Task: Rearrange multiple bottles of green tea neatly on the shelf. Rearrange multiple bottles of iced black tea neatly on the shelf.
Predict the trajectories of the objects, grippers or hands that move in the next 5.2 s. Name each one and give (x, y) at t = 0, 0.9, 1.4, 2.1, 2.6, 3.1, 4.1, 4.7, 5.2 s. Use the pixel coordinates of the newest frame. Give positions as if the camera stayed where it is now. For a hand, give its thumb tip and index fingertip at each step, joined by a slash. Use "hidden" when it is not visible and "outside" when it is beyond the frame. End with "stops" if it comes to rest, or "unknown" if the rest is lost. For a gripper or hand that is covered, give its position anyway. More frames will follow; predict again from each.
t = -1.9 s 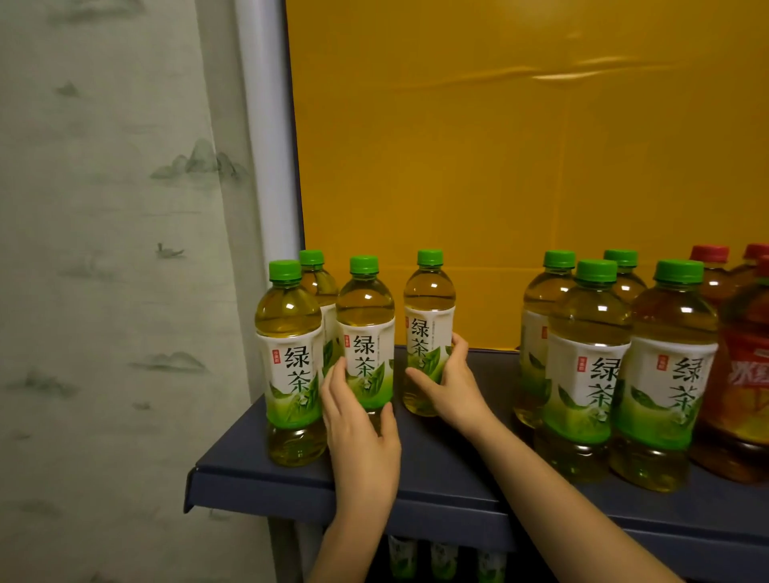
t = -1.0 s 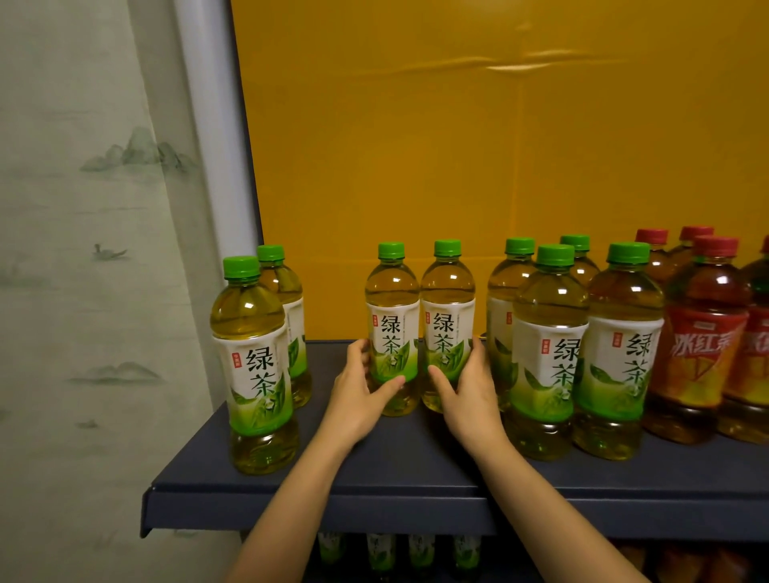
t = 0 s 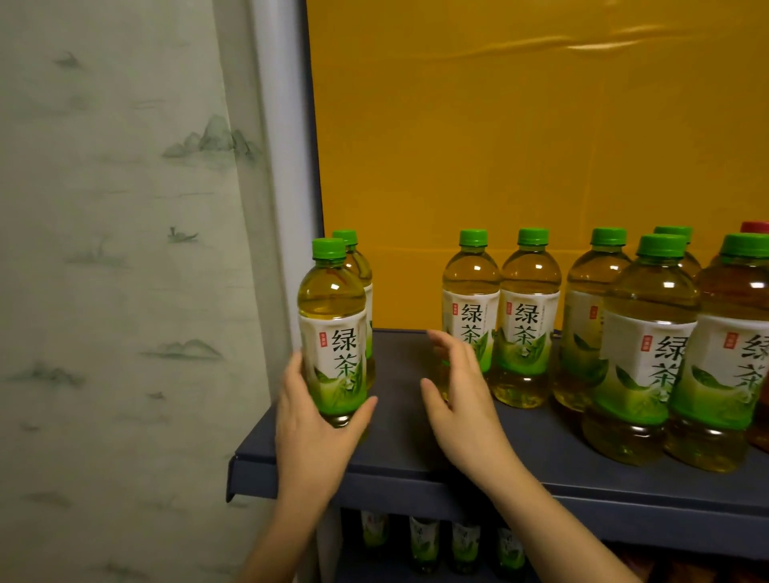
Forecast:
green tea bottle: (334, 337) (300, 336) (359, 348) (466, 342) (463, 339) (458, 338) (451, 343) stops
green tea bottle: (362, 295) (368, 324) (498, 350) (548, 347) (545, 344) stops
left hand: (375, 402)/(311, 351) (340, 398)/(299, 363) (398, 407)/(365, 365) (502, 409)/(465, 357) (513, 418)/(453, 336) (548, 415)/(452, 327) (617, 400)/(547, 343) outside outside
right hand: (418, 376)/(422, 325) (336, 367)/(379, 337) (451, 394)/(494, 363) (518, 408)/(571, 353) (532, 408)/(580, 344) (685, 413)/(768, 336) outside outside outside

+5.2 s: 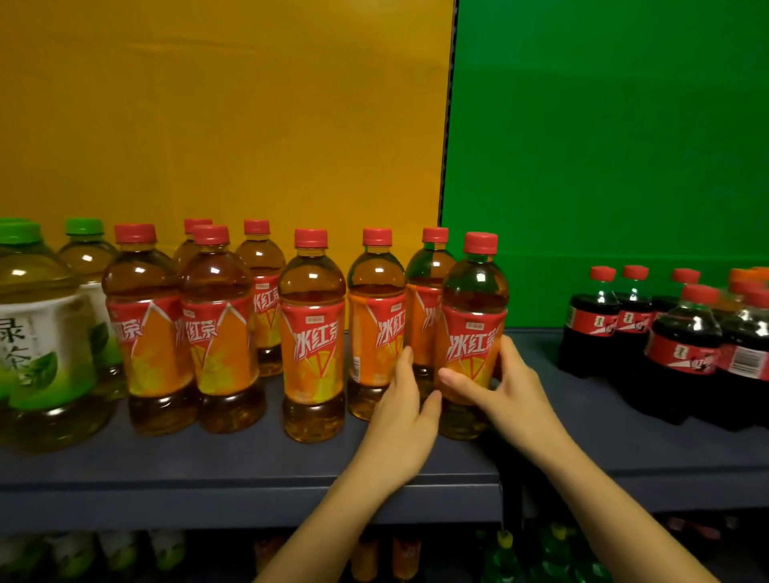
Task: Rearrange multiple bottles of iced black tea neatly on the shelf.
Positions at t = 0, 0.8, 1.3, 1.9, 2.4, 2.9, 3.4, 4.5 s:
iced black tea bottle: (472, 337) (480, 314) (441, 310) (434, 258) stops
iced black tea bottle: (427, 310) (423, 312) (389, 307) (385, 280) stops
iced black tea bottle: (312, 337) (312, 337) (312, 337) (312, 337) (305, 332) (291, 335) (290, 335) (389, 330)
iced black tea bottle: (376, 325) (376, 325) (376, 325) (376, 325) (339, 306) (332, 309) (334, 311) (457, 330)
left hand: (442, 384)/(413, 330) (446, 354)/(410, 319) (409, 346)/(373, 314) (401, 346)/(383, 310) (340, 383)/(273, 326) (325, 387)/(278, 344) (325, 388)/(275, 347) (420, 382)/(376, 335)
right hand: (437, 373)/(461, 340) (453, 340)/(470, 311) (419, 336)/(440, 304) (442, 301)/(465, 270) (329, 332)/(350, 291) (314, 351)/(337, 303) (312, 370)/(338, 319) (424, 386)/(461, 331)

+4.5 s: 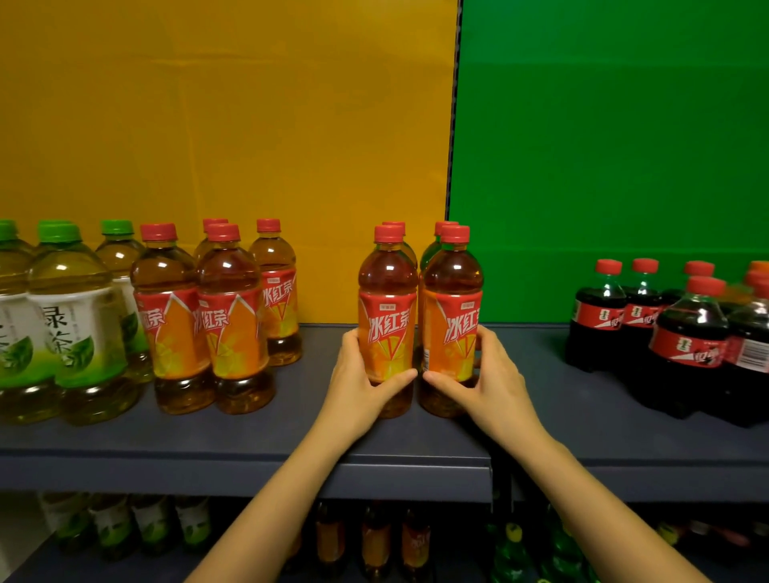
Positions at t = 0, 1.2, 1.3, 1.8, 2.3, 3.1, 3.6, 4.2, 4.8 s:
iced black tea bottle: (233, 320) (233, 320) (233, 320) (306, 310) (323, 302) (329, 299) (332, 298) (320, 254) (320, 254)
iced black tea bottle: (276, 292) (276, 292) (276, 292) (251, 288) (261, 290) (273, 293) (271, 295) (245, 291) (245, 291)
iced black tea bottle: (171, 319) (171, 319) (171, 319) (171, 319) (171, 319) (171, 319) (171, 319) (176, 316) (280, 320)
iced black tea bottle: (205, 251) (205, 251) (205, 251) (205, 251) (205, 251) (205, 251) (205, 251) (205, 251) (199, 290)
left hand: (416, 370)/(376, 326) (204, 358)/(199, 328) (200, 357)/(199, 325) (269, 338)/(246, 305) (296, 332)/(247, 297) (295, 330)/(260, 305) (295, 335)/(264, 299) (149, 385)/(147, 377) (230, 322)/(184, 292)
right hand: (419, 374)/(459, 323) (224, 368)/(263, 313) (195, 368)/(253, 306) (275, 348)/(322, 300) (302, 336)/(341, 309) (308, 345)/(351, 314) (309, 348)/(350, 311) (134, 365)/(201, 316) (235, 353)/(281, 313)

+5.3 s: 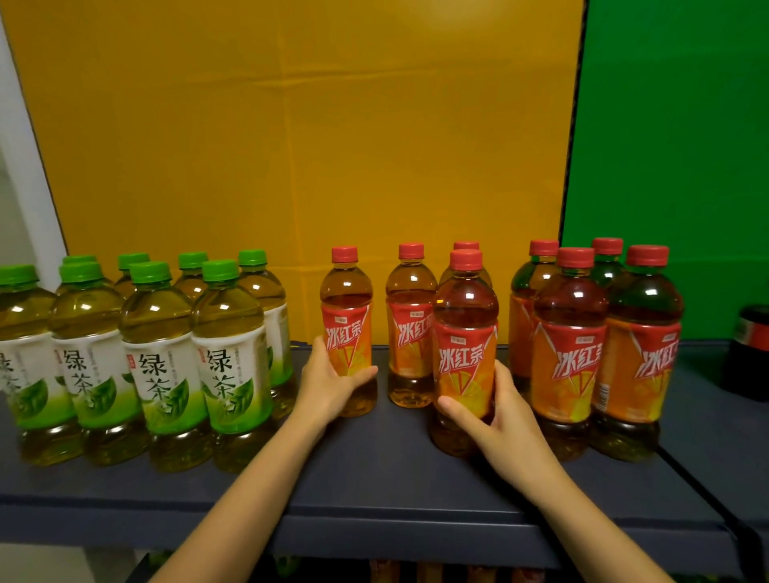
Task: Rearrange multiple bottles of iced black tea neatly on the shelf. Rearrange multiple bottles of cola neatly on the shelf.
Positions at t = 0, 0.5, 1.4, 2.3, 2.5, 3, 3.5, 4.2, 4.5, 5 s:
iced black tea bottle: (347, 332) (396, 349) (410, 358) stops
small cola bottle: (751, 337) (751, 337) (751, 337) (751, 337) (751, 337) (765, 337) (712, 344) (712, 338) outside outside
small cola bottle: hidden hidden outside outside outside outside (767, 347) (755, 339) (759, 329) (759, 329)
left hand: (378, 365)/(341, 332) (425, 399)/(401, 350) (415, 398)/(372, 329) outside outside/(749, 314) outside/(744, 329) (738, 372)/(687, 330) (728, 368)/(665, 312) outside outside
right hand: (436, 397)/(465, 349) (455, 397)/(491, 342) (494, 415)/(511, 361) outside outside outside (761, 384)/(768, 347) (763, 378)/(765, 341) outside outside

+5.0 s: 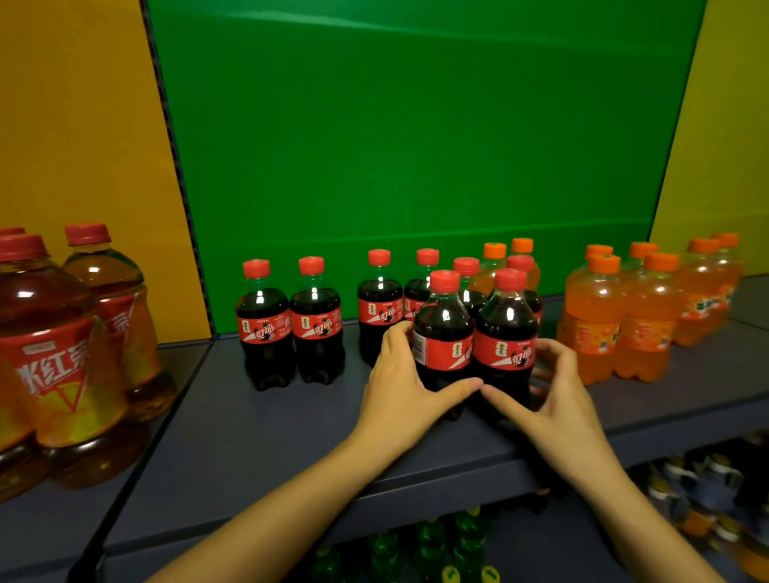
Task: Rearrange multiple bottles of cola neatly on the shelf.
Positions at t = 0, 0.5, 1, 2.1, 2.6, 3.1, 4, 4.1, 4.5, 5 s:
small cola bottle: (442, 345) (425, 352) (286, 373) (246, 356) (262, 331) stops
small cola bottle: (505, 345) (509, 353) (382, 354) (312, 348) (322, 346) stops
small cola bottle: (380, 308) (380, 308) (380, 308) (380, 308) (380, 308) (392, 308) (405, 301) (422, 292) stops
small cola bottle: (421, 295) (421, 295) (421, 295) (421, 295) (421, 295) (429, 307) (432, 300) (434, 288) stops
small cola bottle: (471, 301) (471, 301) (471, 301) (471, 301) (471, 301) (471, 301) (471, 301) (471, 301) (471, 301) (474, 321)
small cola bottle: (531, 301) (531, 301) (531, 301) (531, 301) (531, 301) (531, 301) (531, 301) (531, 301) (531, 301) (529, 317)
left hand: (483, 384)/(425, 321) (451, 389)/(425, 342) (311, 417)/(291, 350) (265, 396)/(233, 324) (356, 382)/(352, 359) (407, 276)/(375, 225) (379, 293)/(367, 254) (391, 275)/(377, 230) (483, 328)/(434, 272) (507, 343)/(447, 295)
right hand: (480, 391)/(525, 338) (482, 398)/(522, 346) (360, 397)/(392, 342) (285, 384)/(329, 328) (411, 322)/(406, 303) (420, 254)/(425, 232) (410, 281)/(415, 276) (413, 255)/(416, 253) (506, 286)/(525, 242) (501, 339)/(530, 280)

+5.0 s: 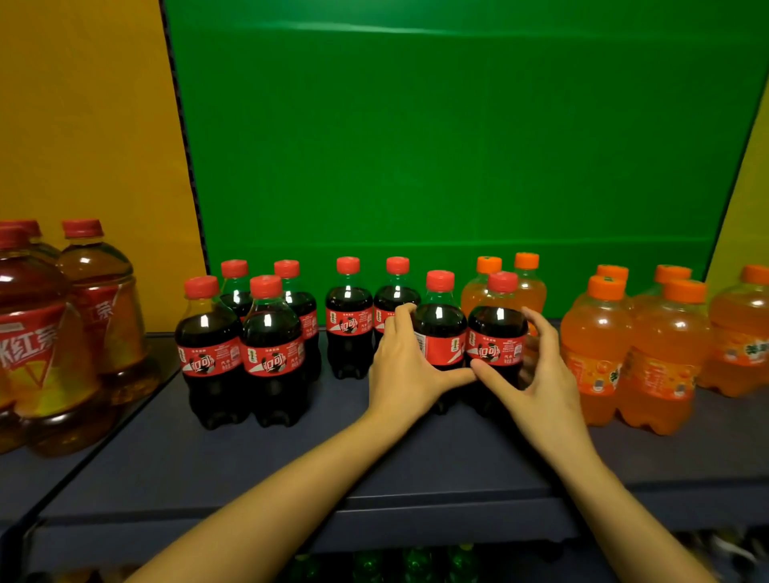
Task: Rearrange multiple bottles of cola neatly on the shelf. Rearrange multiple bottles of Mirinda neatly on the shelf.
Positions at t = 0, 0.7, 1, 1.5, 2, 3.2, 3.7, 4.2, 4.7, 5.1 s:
small cola bottle: (439, 341) (359, 355) (349, 351) (349, 348) (352, 348) (345, 348) stops
small cola bottle: (496, 343) (420, 347) (408, 345) (407, 345) (410, 345) (405, 346) stops
orange Mirinda bottle: (481, 295) (481, 295) (481, 295) (481, 295) (481, 295) (481, 295) (481, 295) (487, 316) (470, 317) (470, 316)
orange Mirinda bottle: (530, 292) (530, 292) (530, 292) (530, 292) (530, 292) (530, 292) (530, 292) (522, 310) stops
left hand: (481, 369)/(424, 310) (371, 390)/(351, 329) (365, 380)/(330, 324) (364, 376)/(319, 320) (278, 378)/(198, 347) (264, 386)/(214, 314) (384, 395)/(383, 380) (512, 358)/(454, 311) (491, 355)/(455, 326) (491, 353)/(454, 324)
right hand: (471, 364)/(515, 302) (420, 373)/(431, 323) (402, 372)/(420, 322) (394, 371)/(423, 318) (393, 379)/(425, 318) (374, 377)/(401, 310) (503, 358)/(524, 316) (506, 344)/(531, 316) (496, 350)/(525, 320) (494, 351)/(526, 327)

